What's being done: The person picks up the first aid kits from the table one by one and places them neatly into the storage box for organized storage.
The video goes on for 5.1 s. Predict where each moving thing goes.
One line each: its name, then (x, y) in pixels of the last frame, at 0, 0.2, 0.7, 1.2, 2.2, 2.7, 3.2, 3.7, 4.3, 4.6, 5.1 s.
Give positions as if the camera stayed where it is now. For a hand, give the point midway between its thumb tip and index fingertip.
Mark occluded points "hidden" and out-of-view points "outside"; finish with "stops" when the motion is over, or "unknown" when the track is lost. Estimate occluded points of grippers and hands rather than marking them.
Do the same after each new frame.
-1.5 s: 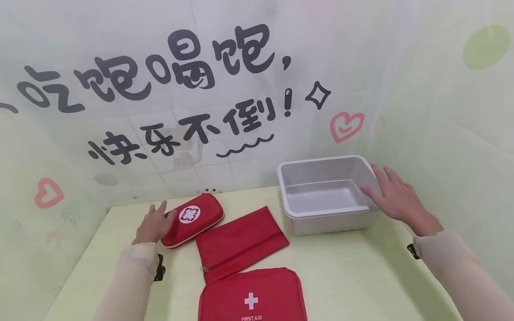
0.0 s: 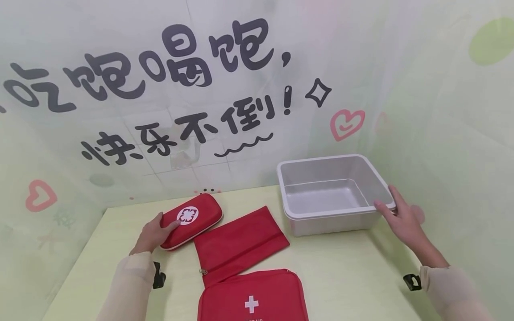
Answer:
small red hard-shell first aid case: (190, 220) (190, 220) (189, 220) (190, 219) (193, 214) (195, 213) (201, 206) (210, 196) (225, 185) (233, 180) (250, 175)
left hand: (163, 218) (163, 218) (162, 219) (161, 218) (155, 207) (157, 206) (162, 200) (170, 189) (186, 176) (194, 171) (210, 166)

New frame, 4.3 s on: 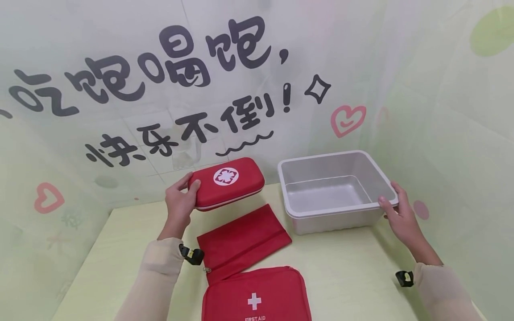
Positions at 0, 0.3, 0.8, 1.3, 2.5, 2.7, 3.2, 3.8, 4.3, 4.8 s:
small red hard-shell first aid case: (226, 184) (234, 179) (250, 173) (271, 174) (313, 175) (315, 176) (320, 179) (327, 186) (327, 193) (327, 201)
left hand: (187, 176) (195, 171) (210, 165) (232, 163) (273, 160) (276, 160) (284, 161) (296, 166) (302, 175) (304, 173)

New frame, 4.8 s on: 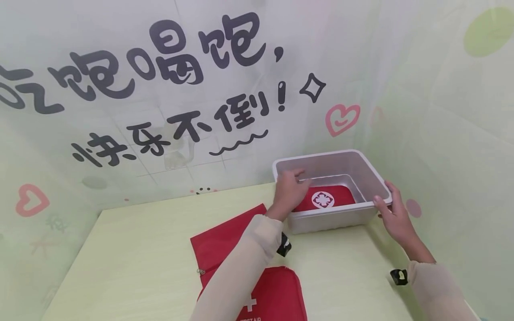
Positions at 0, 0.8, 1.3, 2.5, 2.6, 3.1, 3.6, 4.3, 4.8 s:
left hand: (300, 173) (242, 178) (217, 199) (185, 228) (185, 230) (190, 238) (192, 237) (194, 228) (198, 224)

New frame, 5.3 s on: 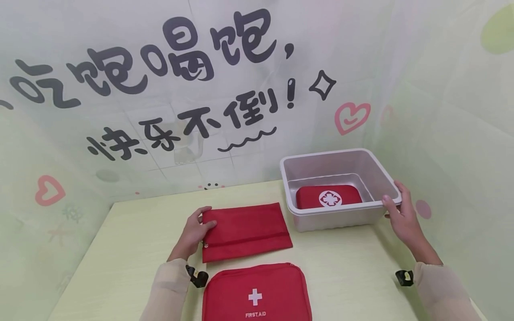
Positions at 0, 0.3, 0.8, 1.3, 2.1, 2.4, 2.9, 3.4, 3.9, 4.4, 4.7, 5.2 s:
flat red zipper pouch: (246, 232) (245, 230) (242, 225) (235, 216) (227, 197) (226, 192) (231, 185) (248, 177) (277, 175) (302, 175) (314, 176) (323, 178)
left hand: (206, 214) (206, 213) (204, 206) (198, 197) (184, 181) (182, 175) (184, 167) (202, 158) (235, 153) (261, 151) (273, 152) (287, 151)

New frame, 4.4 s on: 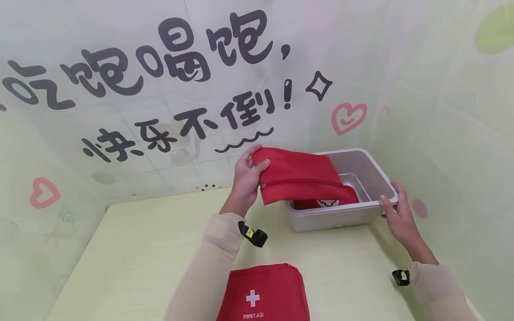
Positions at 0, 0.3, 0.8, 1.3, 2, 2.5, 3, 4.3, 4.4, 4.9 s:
flat red zipper pouch: (299, 176) (311, 177) (320, 179) (323, 179) (324, 179) (329, 191) stops
left hand: (258, 152) (270, 153) (284, 152) (294, 153) (291, 155) (291, 153) (261, 157) (216, 197) (215, 202) (219, 225)

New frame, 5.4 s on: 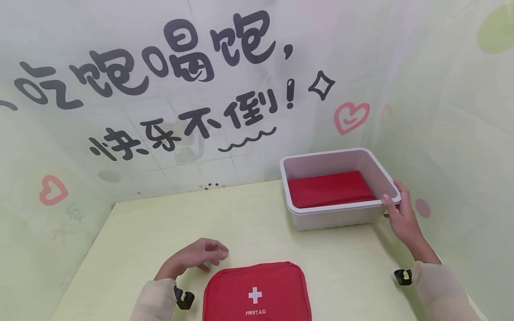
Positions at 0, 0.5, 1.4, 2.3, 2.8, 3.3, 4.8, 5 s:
large red FIRST AID bag with white cross: (256, 295) (256, 295) (258, 295) (252, 283) (250, 265) (242, 251) (251, 191) (262, 186)
left hand: (220, 253) (221, 267) (219, 268) (221, 247) (214, 235) (203, 224) (204, 181) (213, 176)

